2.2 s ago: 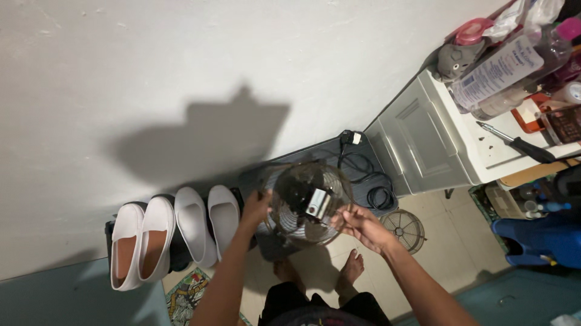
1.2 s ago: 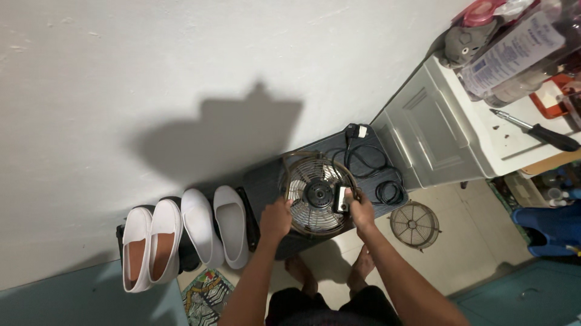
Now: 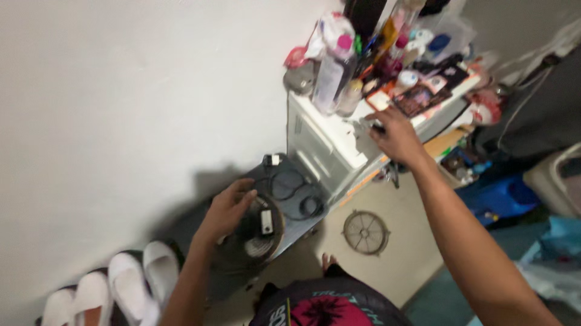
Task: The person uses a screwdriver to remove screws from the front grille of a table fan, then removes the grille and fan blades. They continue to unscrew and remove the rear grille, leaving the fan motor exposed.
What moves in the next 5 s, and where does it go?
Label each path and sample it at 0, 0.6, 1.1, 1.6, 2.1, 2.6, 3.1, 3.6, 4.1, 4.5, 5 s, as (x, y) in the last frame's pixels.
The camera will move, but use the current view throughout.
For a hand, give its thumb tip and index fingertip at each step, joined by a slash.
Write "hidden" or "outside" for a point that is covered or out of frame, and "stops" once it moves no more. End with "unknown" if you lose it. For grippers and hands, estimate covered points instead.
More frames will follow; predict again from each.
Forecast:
small metal table fan: (250, 231) (250, 231) (250, 231) (250, 231) (250, 231) (232, 221) (240, 221) stops
black-handled screwdriver: (374, 127) (367, 119) (339, 125) (281, 174) (261, 205) (267, 219) (262, 227) (260, 228) stops
left hand: (253, 194)/(251, 182) (298, 185)/(295, 174) (294, 190)/(291, 179) (247, 186)/(238, 164) (240, 208)/(244, 206) (221, 238)/(222, 229) (242, 255)/(243, 227) (244, 254)/(240, 227) stops
right hand: (370, 131)/(368, 118) (380, 129)/(376, 114) (347, 130)/(343, 118) (284, 176)/(277, 168) (256, 211)/(254, 204) (264, 222)/(266, 217) (264, 229)/(264, 226) stops

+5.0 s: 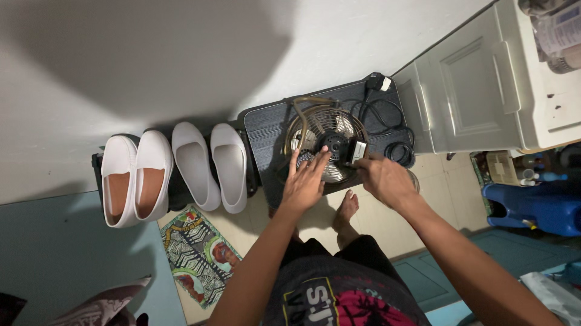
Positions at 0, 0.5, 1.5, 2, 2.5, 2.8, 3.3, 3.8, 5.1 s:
left hand: (320, 183)/(326, 151) (321, 182)/(326, 150) (319, 167)/(306, 119) (305, 155)/(308, 117) stops
right hand: (361, 172)/(359, 166) (360, 171)/(357, 165) (368, 170)/(368, 165) (371, 165)/(364, 161) (377, 169)/(377, 165) (364, 166)/(366, 164) (373, 173)/(369, 162) (359, 165)/(358, 159) (371, 167)/(351, 155)

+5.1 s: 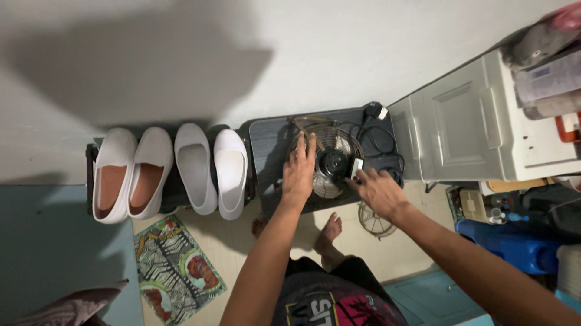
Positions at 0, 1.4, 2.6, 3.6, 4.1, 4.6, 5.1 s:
black-handled screwdriver: (352, 180) (332, 172) (329, 171) (321, 168) hidden hidden hidden
right hand: (363, 188)/(345, 175) (344, 183)/(327, 168) (346, 184)/(325, 166) (334, 181)/(334, 180) (319, 178)/(321, 179) (316, 175)/(324, 171) (315, 184)/(314, 183)

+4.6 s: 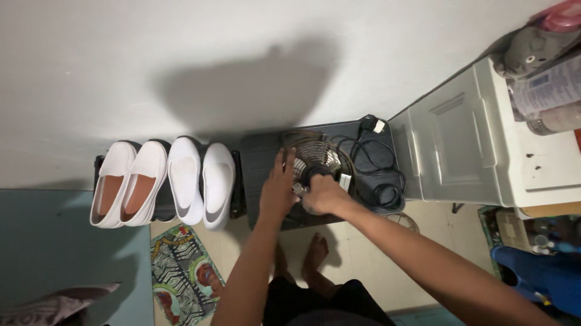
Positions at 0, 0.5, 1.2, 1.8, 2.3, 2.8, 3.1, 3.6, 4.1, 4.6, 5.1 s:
small metal table fan: (316, 175) (319, 177) (322, 179) (308, 179) (300, 182) (305, 185) (308, 183) (304, 180) (309, 176) (309, 177) (313, 184)
black-handled screwdriver: hidden hidden hidden hidden (305, 199) (312, 200) (316, 202) (302, 192) (314, 177) (327, 158) (324, 166)
left hand: (295, 197)/(292, 149) (294, 195)/(292, 149) (300, 197)/(296, 149) (291, 208)/(293, 158) (286, 203)/(298, 164) (293, 198)/(304, 166) (291, 206)/(306, 167) (286, 204)/(295, 158) (294, 201)/(291, 159) (291, 175)/(304, 160) (294, 186)/(309, 170)
right hand: (306, 195)/(316, 191) (305, 205)/(305, 203) (313, 199)/(317, 202) (309, 207)/(323, 208) (314, 213)/(312, 204) (315, 209)/(319, 209) (314, 201)/(318, 215) (303, 195)/(316, 197) (307, 205)/(307, 196) (325, 164)/(323, 155) (326, 172)/(325, 163)

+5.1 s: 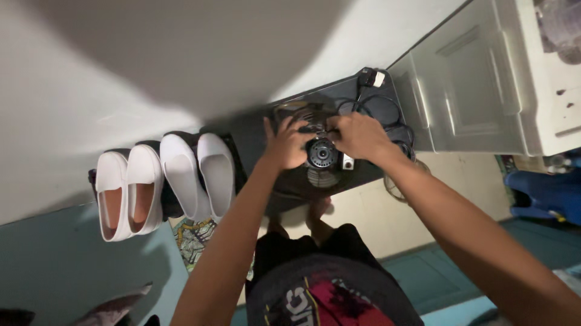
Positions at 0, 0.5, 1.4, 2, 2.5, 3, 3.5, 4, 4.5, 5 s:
black-handled screwdriver: (329, 132) (327, 135) (327, 146) hidden hidden hidden hidden hidden (328, 138) (316, 139)
left hand: (300, 158)/(314, 138) (304, 155)/(313, 139) (311, 155)/(317, 147) (316, 146)/(321, 143) (316, 152)/(322, 141) (323, 148)/(324, 144) (321, 145)/(323, 144) (320, 146)/(324, 142) (321, 147)/(322, 144) (310, 152)/(318, 139)
right hand: (333, 139)/(329, 129) (329, 139)/(331, 133) (329, 149)/(336, 147) (321, 142)/(327, 139) (322, 148)/(321, 140) (317, 149)/(333, 148) (328, 152)/(331, 152) (332, 147)/(334, 140) (332, 133)/(346, 150) (334, 145)/(324, 133)

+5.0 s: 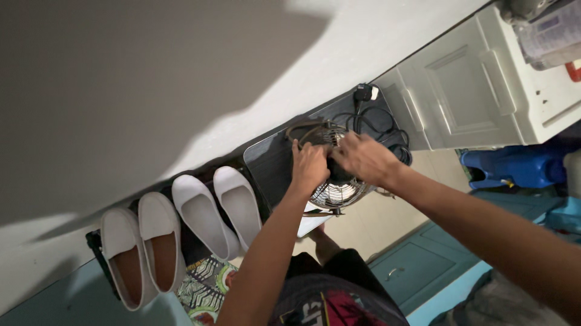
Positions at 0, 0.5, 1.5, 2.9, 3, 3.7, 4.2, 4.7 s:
black-handled screwdriver: (333, 154) (338, 156) hidden (371, 146) (370, 146) (354, 151) (358, 155) (357, 149)
left hand: (324, 166)/(330, 153) (330, 161)/(331, 154) (322, 156)/(321, 150) (336, 152)/(352, 147) (336, 152)/(351, 147) (340, 157)/(343, 151) (343, 177)/(345, 153) (344, 176)/(352, 150)
right hand: (353, 159)/(340, 147) (338, 152)/(342, 152) (349, 156)/(344, 153) (382, 150)/(370, 144) (382, 150)/(370, 145) (366, 162)/(357, 146) (365, 164)/(372, 167) (359, 152)/(369, 165)

